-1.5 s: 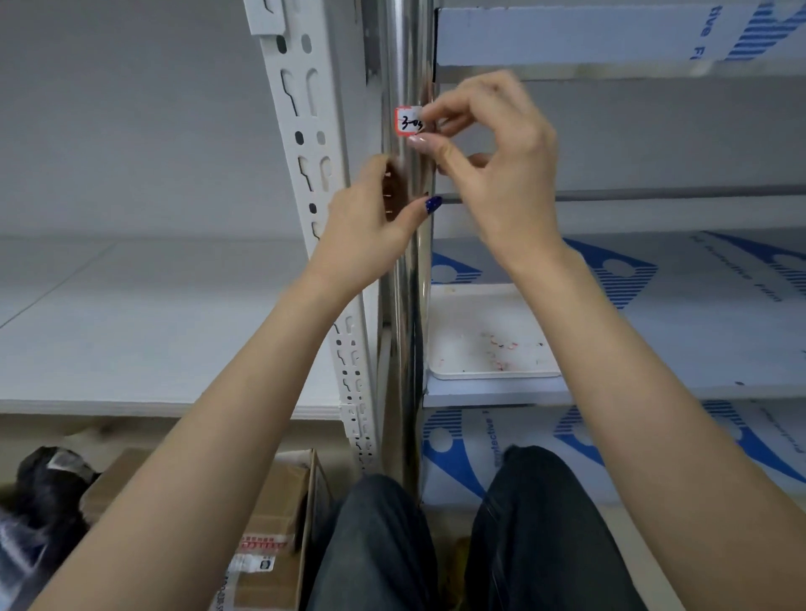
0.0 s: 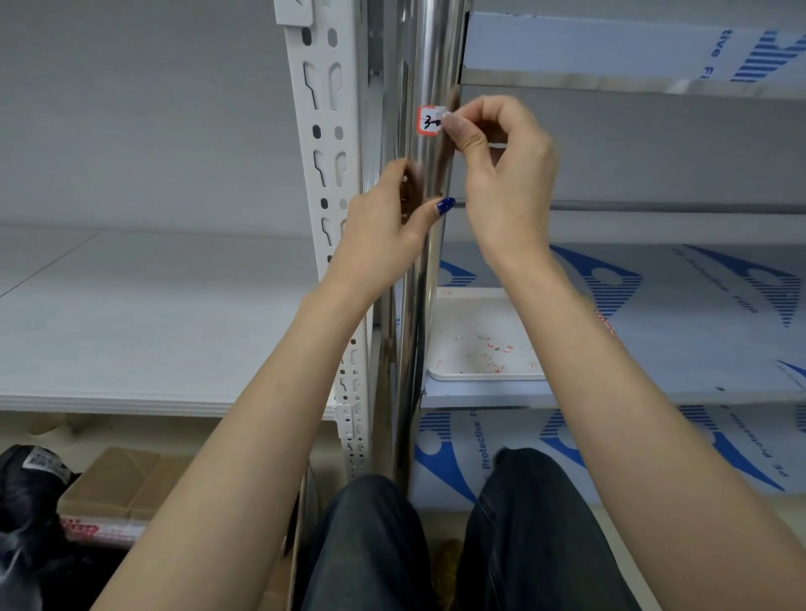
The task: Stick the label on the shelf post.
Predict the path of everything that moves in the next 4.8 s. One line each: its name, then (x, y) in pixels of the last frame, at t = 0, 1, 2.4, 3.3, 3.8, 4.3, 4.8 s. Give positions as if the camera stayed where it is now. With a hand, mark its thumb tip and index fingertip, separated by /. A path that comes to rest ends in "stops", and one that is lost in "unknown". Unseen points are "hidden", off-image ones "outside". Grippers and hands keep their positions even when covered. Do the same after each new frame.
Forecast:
left hand: (442, 195)/(424, 183) (445, 197)/(424, 195) (490, 306)/(500, 300) (474, 333)/(484, 318) (469, 323)/(475, 322) (518, 287)/(518, 286) (462, 126)/(420, 148)
right hand: (453, 116)/(450, 127) (479, 136)/(473, 141) (500, 311)/(473, 300) (573, 355)/(564, 359) (587, 360)/(572, 366) (577, 317)/(572, 321) (510, 178)/(513, 187)

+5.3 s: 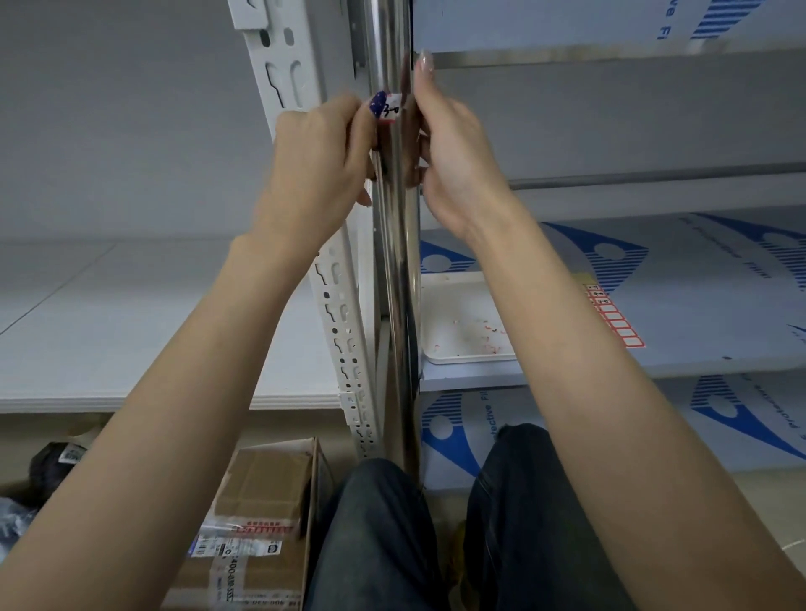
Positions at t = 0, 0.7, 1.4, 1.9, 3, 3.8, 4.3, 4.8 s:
tiny white paper scrap: hidden hidden hidden hidden hidden (415, 202) (410, 237) (460, 251)
left hand: (370, 93)/(360, 142) (380, 128)/(388, 140) (394, 104)/(397, 102) (380, 109)/(369, 136) (371, 76)/(355, 86) (409, 209)/(432, 239) (402, 241)/(419, 278) (394, 265)/(424, 299)
right hand: (417, 70)/(374, 110) (424, 88)/(380, 114) (428, 85)/(388, 101) (435, 93)/(395, 103) (435, 103)/(400, 111) (445, 210)/(423, 206) (412, 232)/(398, 234) (465, 252)/(458, 253)

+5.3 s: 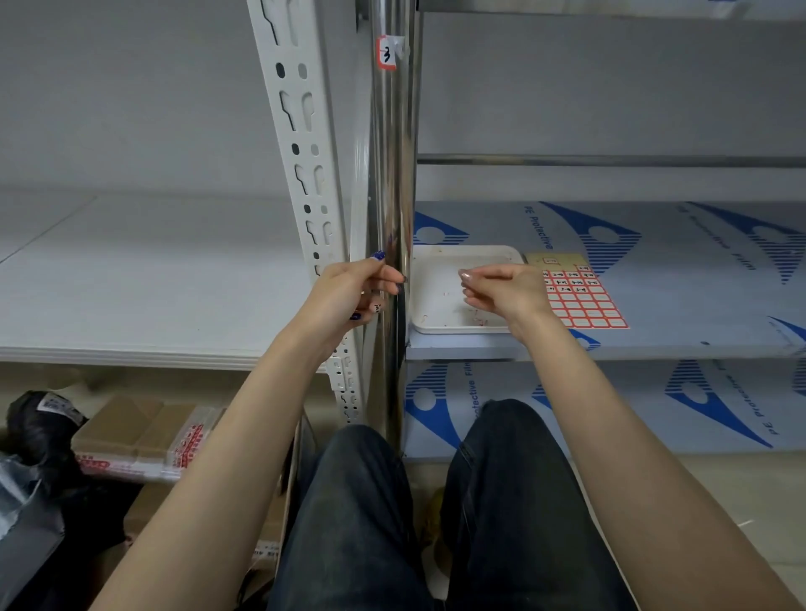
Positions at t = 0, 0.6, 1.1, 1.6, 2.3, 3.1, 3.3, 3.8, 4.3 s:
left hand: (380, 260)/(404, 283) (369, 260)/(389, 283) (365, 251)/(389, 276) (357, 237)/(370, 239) (398, 39)/(368, 24) (414, 135)/(388, 81) (406, 136)/(387, 84) stops
right hand: (460, 277)/(462, 276) (467, 293)/(468, 286) (486, 269)/(489, 276) (502, 263)/(496, 254) (453, 100)/(432, 99) (403, 58)/(416, 45) (397, 38)/(407, 40) (396, 47)/(402, 56) (446, 101)/(459, 106)

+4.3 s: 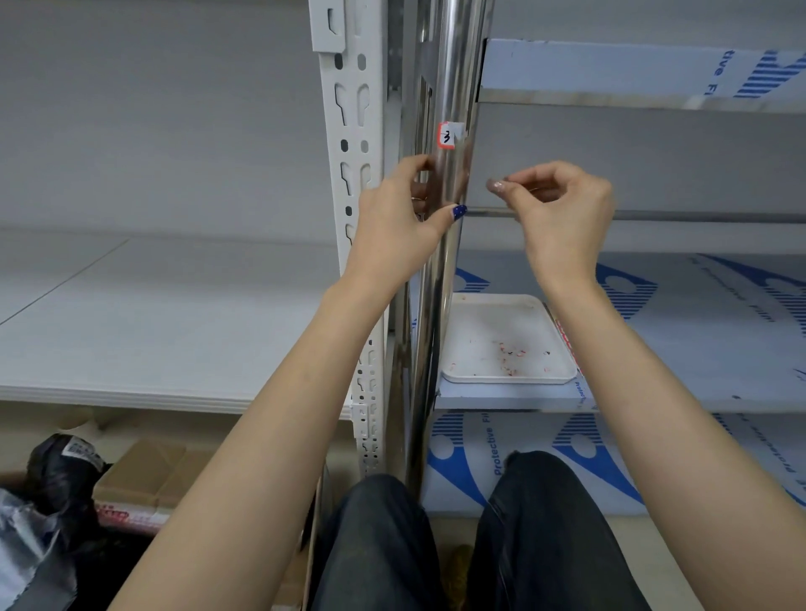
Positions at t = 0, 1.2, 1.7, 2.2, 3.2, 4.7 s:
left hand: (455, 204)/(434, 157) (451, 181)/(444, 137) (432, 133)/(429, 131) (431, 142)/(431, 140) (435, 139)/(430, 136) (436, 131)/(432, 133)
right hand: (493, 173)/(504, 178) (492, 83)/(424, 137) (486, 92)/(422, 127) (486, 92)/(430, 121) (487, 93)/(427, 127) (485, 93)/(427, 130)

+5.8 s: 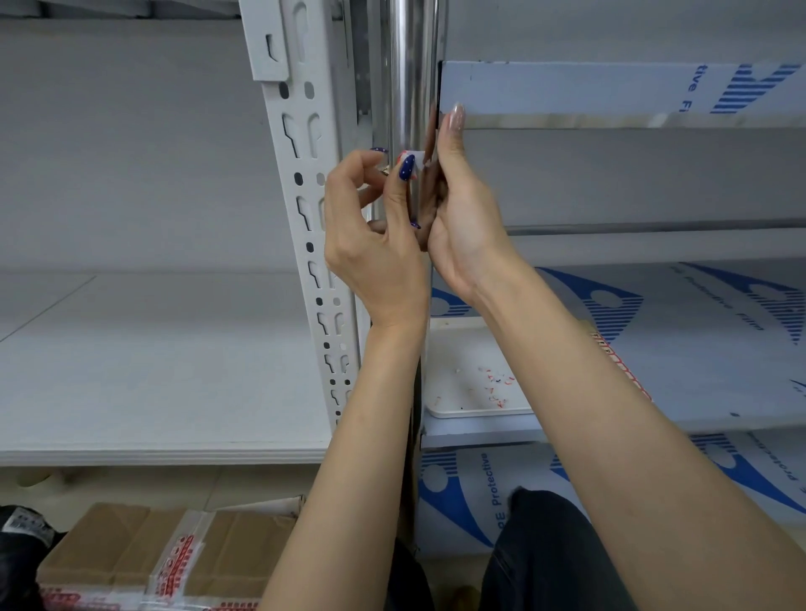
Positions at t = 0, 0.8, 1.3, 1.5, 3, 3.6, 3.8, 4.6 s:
left hand: (394, 160)/(377, 160) (387, 159)/(389, 164) (385, 161)/(386, 171) (394, 166)/(382, 170) (386, 167)/(384, 171) (387, 165)/(387, 170) (388, 169)/(389, 172) (392, 156)/(394, 162)
right hand: (447, 119)/(383, 161) (448, 120)/(378, 165) (447, 119)/(379, 157) (447, 116)/(395, 149) (448, 117)/(390, 167) (443, 118)/(386, 154) (444, 118)/(389, 163) (445, 118)/(383, 153)

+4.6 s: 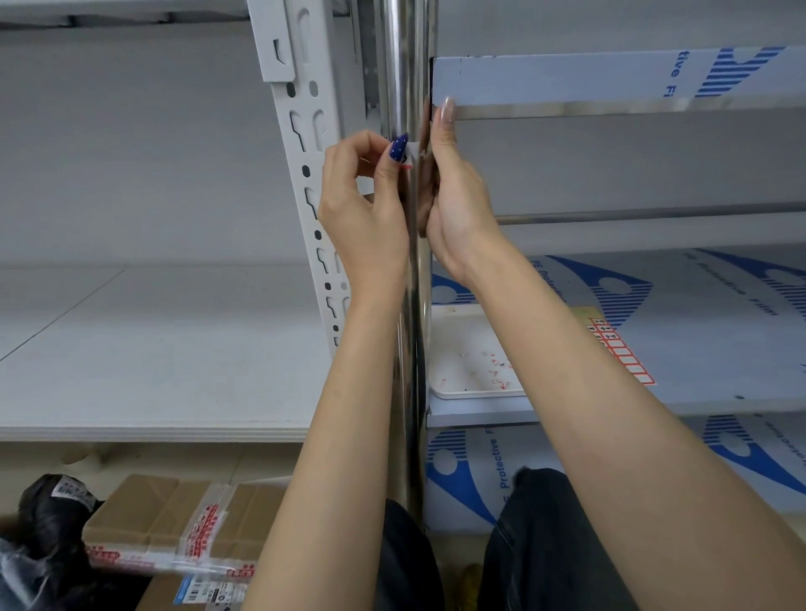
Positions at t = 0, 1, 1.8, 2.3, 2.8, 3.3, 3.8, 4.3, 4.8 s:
red-bordered numbered label: (408, 154) hidden (407, 153) (404, 164) (399, 171) (386, 208) (419, 278) (422, 313) (441, 319)
left hand: (390, 147)/(392, 153) (409, 123)/(396, 194) (388, 169)/(418, 183) (388, 169)/(395, 194) (384, 178)/(381, 208) (372, 213)/(391, 245) (407, 272)/(417, 317) (411, 304)/(415, 349) (431, 304)/(431, 349)
right hand: (439, 111)/(384, 145) (439, 106)/(387, 147) (439, 104)/(391, 162) (440, 109)/(391, 167) (438, 111)/(394, 174) (433, 149)/(402, 168) (424, 275)/(404, 278) (431, 316)/(420, 310) (449, 319)/(433, 306)

